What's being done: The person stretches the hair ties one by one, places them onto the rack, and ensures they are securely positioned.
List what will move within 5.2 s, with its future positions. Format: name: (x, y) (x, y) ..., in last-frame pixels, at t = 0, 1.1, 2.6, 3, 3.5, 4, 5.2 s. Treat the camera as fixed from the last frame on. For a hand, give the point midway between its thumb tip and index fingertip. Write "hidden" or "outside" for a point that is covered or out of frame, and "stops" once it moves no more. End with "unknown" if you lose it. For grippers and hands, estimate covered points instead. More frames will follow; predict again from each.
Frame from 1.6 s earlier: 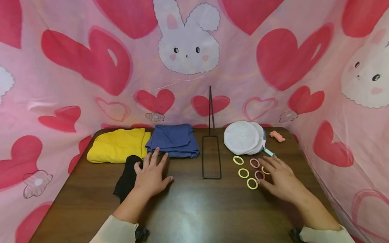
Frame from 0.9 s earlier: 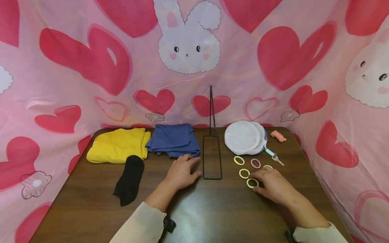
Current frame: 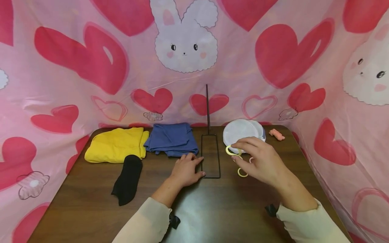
yellow hair tie: (233, 151) (216, 125) (208, 91) stops
right hand: (233, 154) (214, 127) (212, 91) (223, 106) (233, 133) (237, 157) (238, 161)

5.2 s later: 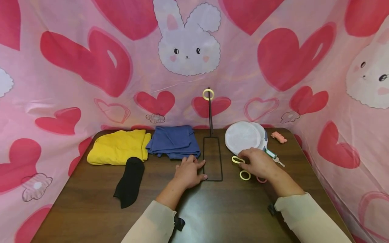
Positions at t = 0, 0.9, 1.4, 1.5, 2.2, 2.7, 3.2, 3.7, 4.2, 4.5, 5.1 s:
yellow hair tie: (238, 160) (226, 141) (223, 136) (221, 137) (217, 119) (215, 101) (208, 97) stops
right hand: (241, 163) (228, 144) (226, 139) (224, 140) (217, 121) (216, 102) (215, 101) (222, 118) (237, 139) (244, 152) (256, 166)

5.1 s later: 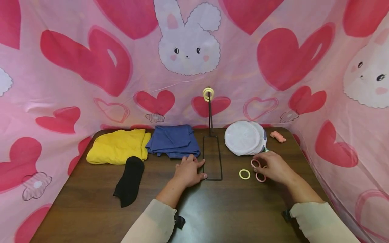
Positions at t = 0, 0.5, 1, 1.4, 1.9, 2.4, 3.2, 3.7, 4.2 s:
pink hair tie: (255, 164) (255, 164) (255, 162) (250, 159) (239, 149) (229, 141) (218, 131) (217, 114) (212, 98)
right hand: (256, 165) (257, 166) (257, 165) (252, 161) (241, 151) (230, 144) (218, 133) (215, 115) (211, 100)

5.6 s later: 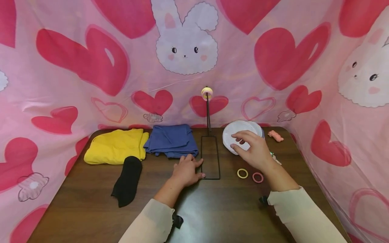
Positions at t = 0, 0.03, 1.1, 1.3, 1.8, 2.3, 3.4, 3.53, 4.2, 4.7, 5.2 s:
yellow hair tie: (243, 173) (243, 173) (243, 173) (242, 173) (237, 169) (226, 157) (215, 131) (215, 127) (212, 105) (211, 99) (207, 98)
right hand: (233, 142) (233, 144) (244, 175) (243, 175) (237, 171) (226, 160) (215, 132) (215, 128) (212, 107) (212, 100) (214, 116)

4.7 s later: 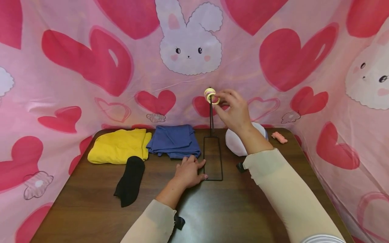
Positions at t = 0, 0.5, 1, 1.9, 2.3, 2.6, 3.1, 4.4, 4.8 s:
pink hair tie: (261, 180) (261, 180) (261, 180) (261, 180) (261, 180) (261, 179) (252, 171) (225, 142) (220, 133)
right hand: (215, 100) (217, 117) (232, 139) (254, 172) (260, 180) (259, 179) (251, 173) (223, 144) (217, 133)

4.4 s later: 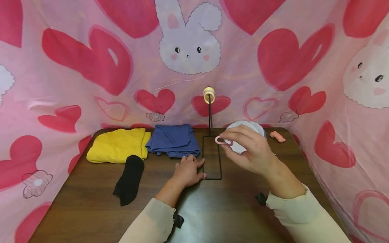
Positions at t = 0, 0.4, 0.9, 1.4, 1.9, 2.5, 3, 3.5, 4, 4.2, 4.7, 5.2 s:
pink hair tie: (224, 141) (219, 132) (212, 125) (209, 123) (208, 116) (210, 99) stops
right hand: (221, 143) (216, 133) (217, 124) (215, 123) (213, 113) (215, 96) (223, 117) (239, 146) (252, 163) (258, 166) (268, 171) (268, 169)

